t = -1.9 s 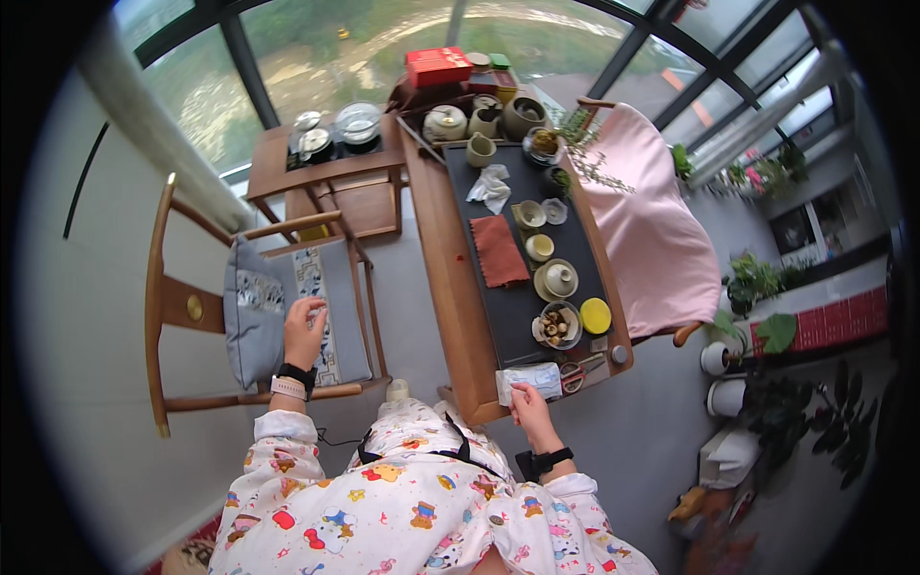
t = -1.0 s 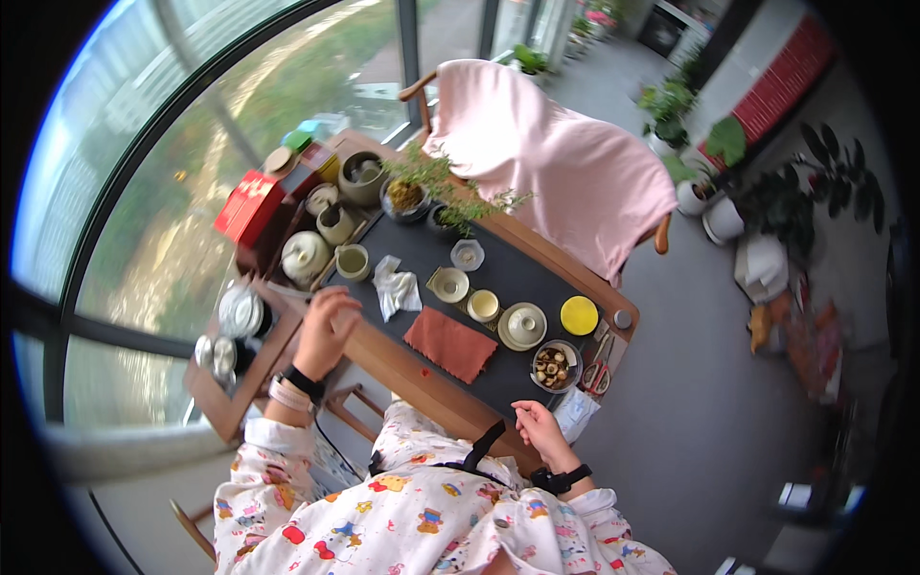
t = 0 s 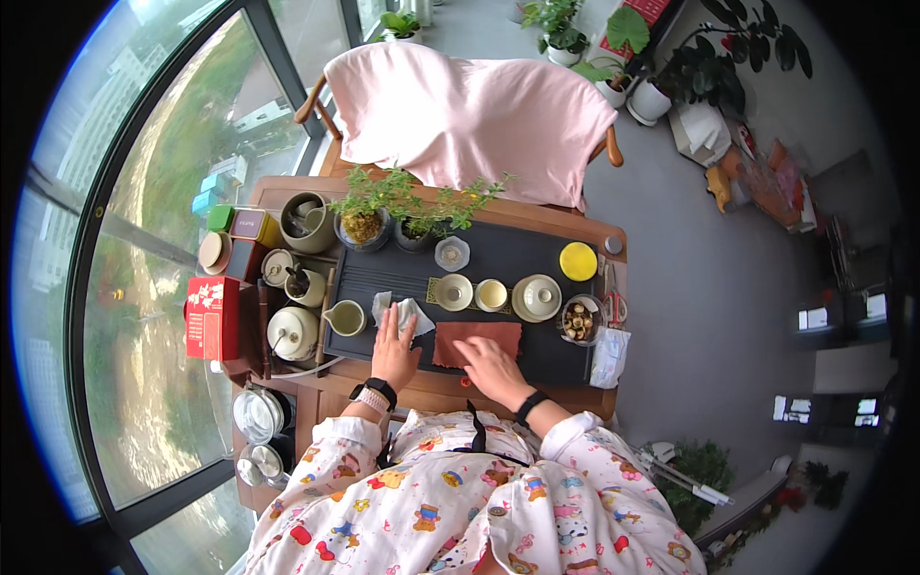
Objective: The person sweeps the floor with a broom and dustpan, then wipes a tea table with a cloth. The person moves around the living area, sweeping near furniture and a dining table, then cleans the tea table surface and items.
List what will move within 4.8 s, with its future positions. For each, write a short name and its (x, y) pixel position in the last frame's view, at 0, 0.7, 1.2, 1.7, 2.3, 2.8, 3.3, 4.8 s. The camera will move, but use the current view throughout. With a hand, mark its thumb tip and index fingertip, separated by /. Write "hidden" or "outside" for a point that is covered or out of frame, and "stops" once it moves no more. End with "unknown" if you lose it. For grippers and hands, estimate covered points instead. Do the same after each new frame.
white wiping cloth: (404, 313) (443, 334) (447, 336) (398, 326) (366, 296) (404, 335) (404, 329) (365, 297)
rust-red tea towel: (477, 344) (557, 361) stops
green ceramic tea pitcher: (345, 318) (345, 318) (345, 318) (348, 318) (343, 336) stops
left hand: (417, 352)/(414, 317) (432, 358)/(440, 334) (385, 374)/(384, 359) (363, 344)/(329, 299) (356, 353)/(338, 320) (357, 353)/(338, 320) (358, 357)/(336, 312) (389, 374)/(392, 358)
right hand: (468, 367)/(460, 344) (526, 374)/(518, 350) (448, 370)/(436, 345) (404, 360)/(396, 336) (372, 336)/(363, 311) (407, 369)/(402, 342) (418, 364)/(409, 341) (367, 314)/(359, 301)

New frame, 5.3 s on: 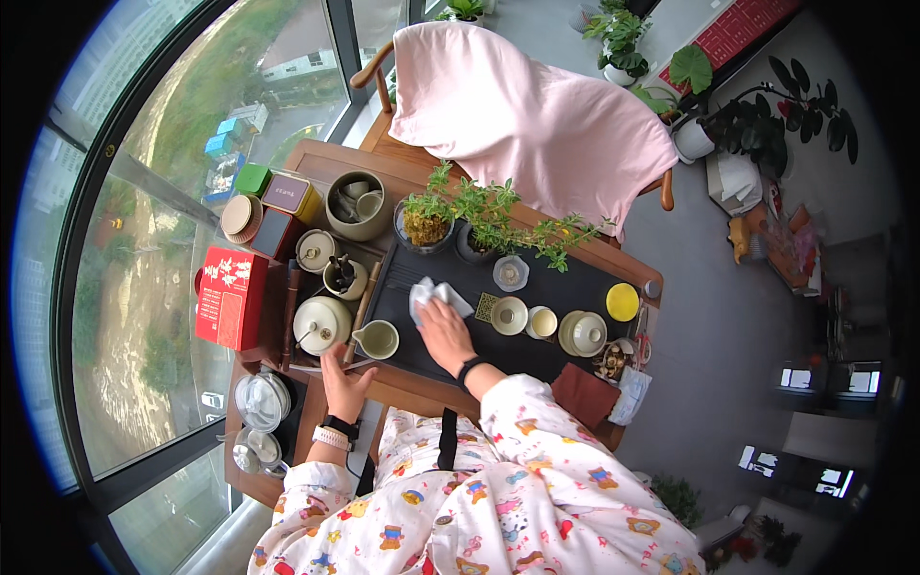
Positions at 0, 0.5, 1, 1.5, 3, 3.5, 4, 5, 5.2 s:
white wiping cloth: (437, 299) (459, 321) (421, 295) (445, 315) (407, 298) (410, 269) (466, 295) (461, 315) (453, 300)
green ceramic tea pitcher: (378, 339) (380, 340) (379, 325) (376, 325) (378, 327) (378, 328) (380, 320) (385, 306) (387, 300)
left hand: (372, 371)/(343, 346) (388, 363)/(367, 315) (388, 344)/(371, 306) stops
right hand: (422, 326)/(421, 308) (449, 349)/(455, 322) (411, 313)/(402, 299) (441, 343)/(438, 318) (414, 313)/(407, 302) (399, 302)/(401, 284) (449, 315)/(463, 294) (436, 349)/(448, 322) (429, 328)/(437, 311)

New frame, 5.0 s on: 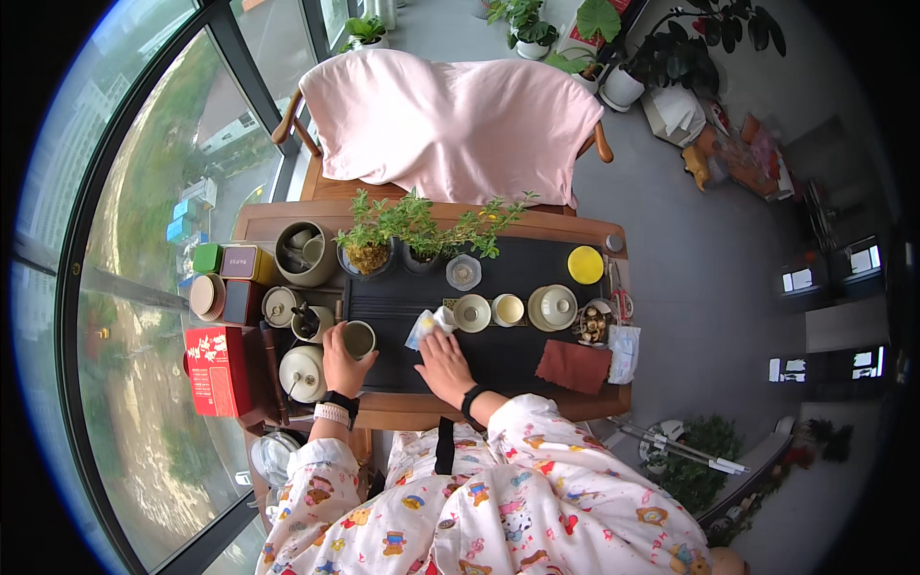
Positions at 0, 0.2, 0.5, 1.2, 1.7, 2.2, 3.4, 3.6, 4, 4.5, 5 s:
white wiping cloth: (431, 326) (419, 314) (428, 321) (420, 318) (422, 292) (462, 366) (467, 350) (467, 351) (453, 364) (465, 354) (454, 367)
wide shallow tea cup: (471, 312) (471, 312) (471, 312) (471, 312) (471, 312) (471, 312) (471, 312) (471, 311) (471, 310) (407, 337) (405, 336)
left hand: (371, 354)/(345, 323) (373, 350)/(341, 311) (392, 377)/(384, 346) (408, 393)/(400, 359) (406, 394)/(399, 358) (397, 400)/(390, 363) (452, 390)/(466, 357) (453, 391)/(464, 366) (436, 405)/(444, 380) stops
right hand: (418, 365)/(421, 336) (405, 347)/(407, 329) (422, 354)/(431, 334) (412, 356)/(417, 337) (402, 321)/(415, 301) (472, 415)/(469, 394) (474, 318)/(489, 290) (462, 328)/(481, 287) (459, 326)/(469, 293) (401, 354)/(401, 315) (497, 321)/(502, 286)

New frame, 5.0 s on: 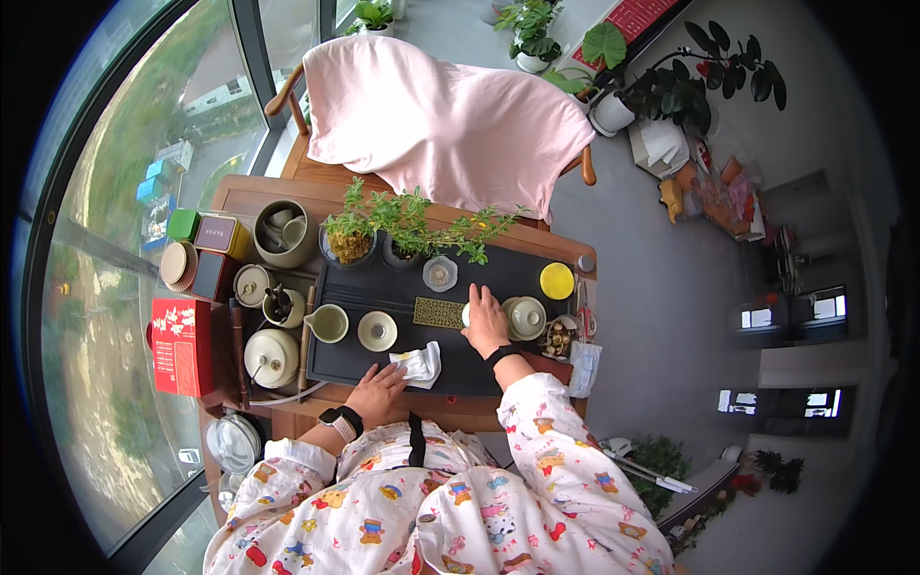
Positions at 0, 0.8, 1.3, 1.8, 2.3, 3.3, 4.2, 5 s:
white wiping cloth: (418, 365) (416, 369) (417, 367) (405, 370) (355, 370) (351, 368) (351, 372) (446, 339)
small cream tea cup: (473, 315) (400, 300) stops
lidded ceramic gaiwan: (528, 318) (528, 318) (528, 318) (528, 318) (520, 315) (412, 362) (422, 365) (422, 365)
round ceramic saucer: (517, 318) (517, 318) (517, 318) (517, 318) (517, 318) (517, 318) (507, 318) (464, 373)
left hand: (395, 406)/(405, 382) (390, 407)/(402, 383) (389, 402)/(402, 382) (379, 397)/(387, 381) (342, 390)/(340, 384) (338, 388)/(335, 382) (341, 390)/(338, 385) (425, 367)/(427, 351)
right hand: (465, 325)/(474, 291) (401, 308)/(400, 288) (523, 338)/(526, 338) (503, 340)/(543, 303) (511, 336)/(520, 289) (411, 383)/(402, 331) (498, 340)/(502, 299) (462, 380)/(463, 345)

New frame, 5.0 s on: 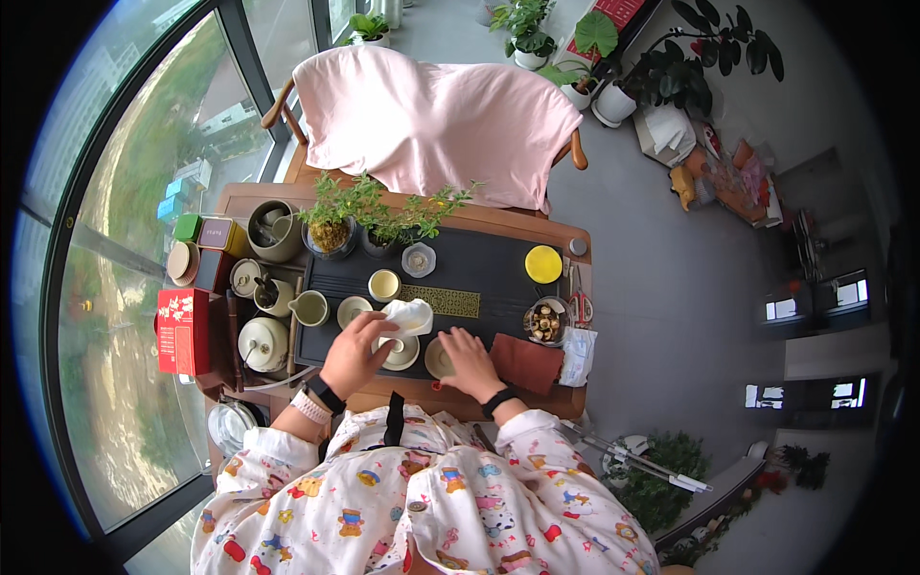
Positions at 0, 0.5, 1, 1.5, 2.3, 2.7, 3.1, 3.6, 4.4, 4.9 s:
white wiping cloth: (408, 316) (445, 319) (417, 310) (409, 308) (476, 307) (487, 297) stops
clear bowl of snacks: (546, 321) (546, 321) (546, 321) (546, 321) (546, 321) (546, 321) (546, 321) (548, 316) (479, 256) (466, 249)
left hand: (392, 345)/(394, 330) (403, 360)/(410, 341) (374, 383)/(378, 365) (377, 374)/(383, 355) (370, 369)/(377, 350) (374, 368)/(382, 349) (384, 367)/(393, 350) (394, 369)/(396, 351) (441, 383)/(446, 363) (416, 387)/(419, 371)
right hand: (447, 367)/(446, 331) (446, 309)/(452, 303) (427, 319)/(420, 316) (415, 317)/(412, 317) (471, 306)/(470, 306) (480, 314)/(483, 296) (553, 336)/(544, 346) (553, 329)/(544, 328) (485, 265)/(478, 270) (482, 303)/(491, 282)

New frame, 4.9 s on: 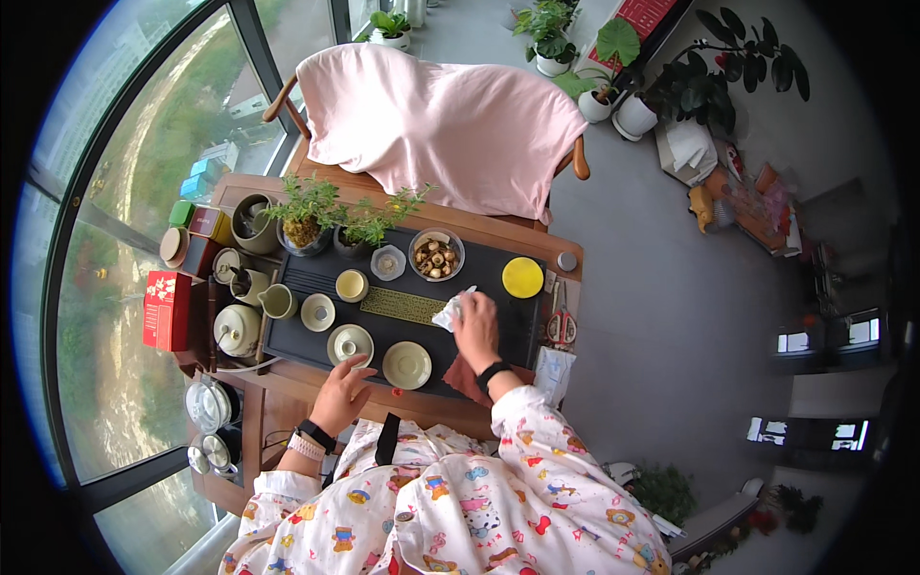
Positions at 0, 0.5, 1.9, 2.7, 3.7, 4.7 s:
white wiping cloth: (453, 310) (470, 323) (474, 330) (465, 309) (502, 322) (456, 317)
small thin black tool: (516, 310) (516, 310) (541, 297) hidden hidden hidden
left hand: (368, 391)/(373, 375) (378, 388)/(386, 369) (368, 390)/(373, 375) (381, 390)/(387, 373) (349, 369)/(327, 338) (355, 376)/(331, 325)
right hand: (454, 312)/(466, 291) (467, 338)/(467, 325) (531, 309)/(538, 297) (471, 312)/(471, 308) (501, 326)/(501, 321) (467, 320)/(467, 316)

